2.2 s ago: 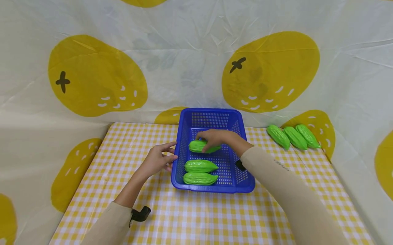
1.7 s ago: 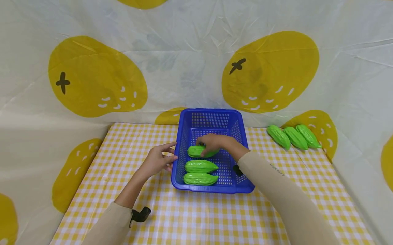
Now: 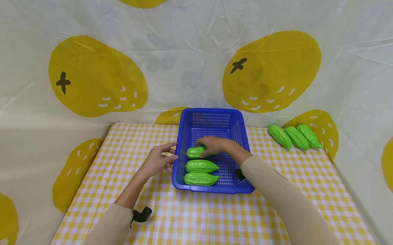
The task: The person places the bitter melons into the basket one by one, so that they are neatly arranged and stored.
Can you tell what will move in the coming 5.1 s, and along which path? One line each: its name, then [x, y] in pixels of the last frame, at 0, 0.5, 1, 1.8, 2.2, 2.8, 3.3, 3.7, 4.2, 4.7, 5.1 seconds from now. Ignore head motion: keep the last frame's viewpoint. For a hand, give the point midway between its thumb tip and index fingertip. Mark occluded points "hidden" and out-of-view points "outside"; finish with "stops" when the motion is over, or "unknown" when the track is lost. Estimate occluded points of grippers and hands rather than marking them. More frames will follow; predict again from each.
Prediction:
right hand: [201, 152] [202, 155] [201, 155] [205, 142] [217, 131] [255, 117] [277, 122] [280, 128] [280, 132] stops

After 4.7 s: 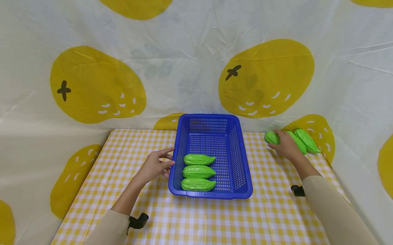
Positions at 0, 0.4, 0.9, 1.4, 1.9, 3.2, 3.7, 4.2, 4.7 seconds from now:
green bitter melon: [276, 140] [275, 141] [274, 142] [275, 142] [276, 141] [254, 127] [238, 123] [223, 125] [215, 125]
right hand: [276, 137] [277, 139] [278, 140] [278, 140] [278, 138] [258, 124] [242, 121] [226, 123] [216, 123]

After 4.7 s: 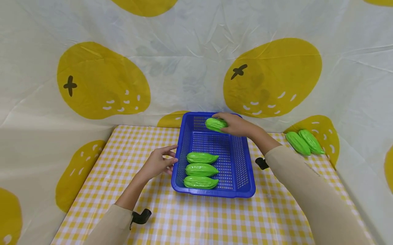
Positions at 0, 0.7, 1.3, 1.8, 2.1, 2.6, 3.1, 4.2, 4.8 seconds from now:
green bitter melon: [219, 125] [208, 131] [205, 141] [204, 146] stops
right hand: [220, 123] [207, 130] [205, 140] [204, 145] [204, 146] [203, 146] [204, 147] [211, 128] [232, 120]

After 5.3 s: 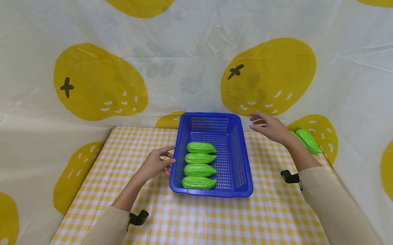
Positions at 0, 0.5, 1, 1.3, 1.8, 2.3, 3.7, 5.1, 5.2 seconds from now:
green bitter melon: [295, 137] [295, 137] [295, 137] [294, 141] [295, 140] [293, 141] [293, 140] [285, 135] [283, 133]
right hand: [254, 120] [281, 123] [296, 131] [297, 133] [297, 136] [298, 139] [299, 139] [289, 131] [288, 129]

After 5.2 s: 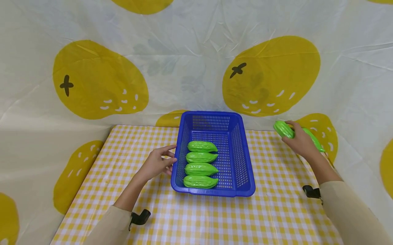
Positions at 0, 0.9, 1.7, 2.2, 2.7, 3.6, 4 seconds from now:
green bitter melon: [286, 131] [253, 116] [223, 115] [213, 124] [209, 131] [204, 136] [204, 137]
right hand: [289, 128] [256, 113] [225, 114] [215, 124] [209, 131] [205, 134] [205, 134]

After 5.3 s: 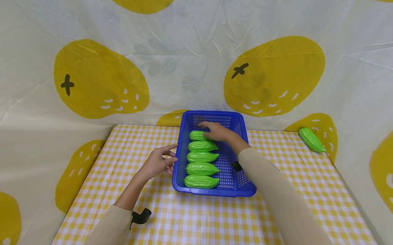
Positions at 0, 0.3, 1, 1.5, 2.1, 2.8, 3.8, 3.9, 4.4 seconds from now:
right hand: [204, 130] [207, 125] [231, 115] [263, 118] [299, 125] [317, 134] [318, 138] [318, 139] [313, 139]

